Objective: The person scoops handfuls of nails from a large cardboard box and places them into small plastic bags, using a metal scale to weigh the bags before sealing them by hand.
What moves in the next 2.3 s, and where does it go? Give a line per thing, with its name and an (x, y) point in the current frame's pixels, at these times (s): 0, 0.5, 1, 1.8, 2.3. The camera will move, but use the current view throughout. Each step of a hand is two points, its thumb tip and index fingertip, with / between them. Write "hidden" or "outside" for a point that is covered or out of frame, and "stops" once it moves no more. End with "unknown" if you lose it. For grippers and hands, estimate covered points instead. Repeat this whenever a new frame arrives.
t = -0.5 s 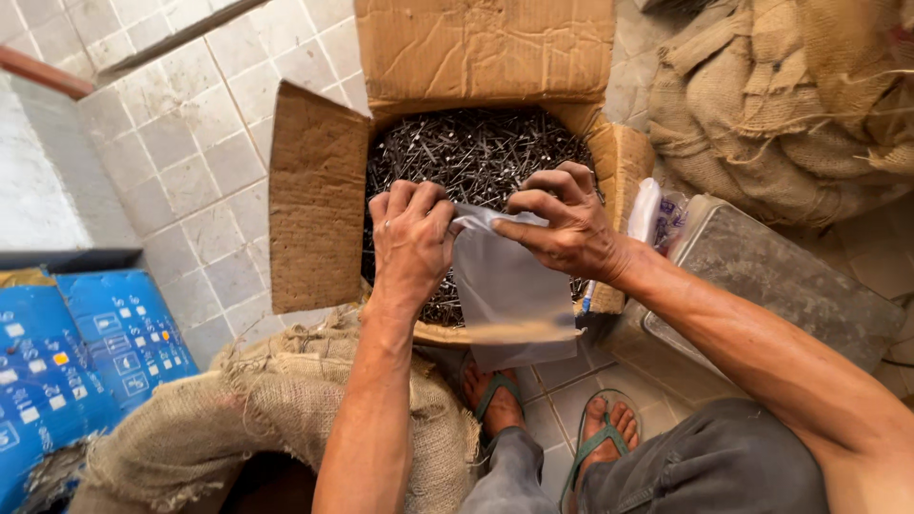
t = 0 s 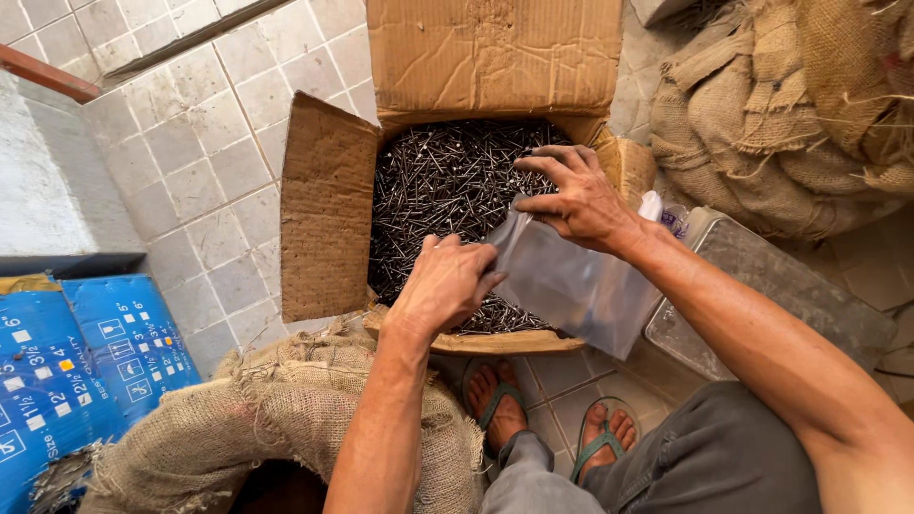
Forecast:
small clear plastic bag: (571, 283) (505, 325) (491, 301) (481, 312) (459, 302)
left hand: (503, 285)/(487, 288) (464, 267)/(457, 270) (454, 266)/(467, 264) (438, 241)/(450, 249) (452, 238)/(458, 252)
right hand: (524, 224)/(522, 217) (507, 233)/(518, 233) (478, 199)/(469, 177) (448, 210)/(424, 157) (463, 199)/(424, 161)

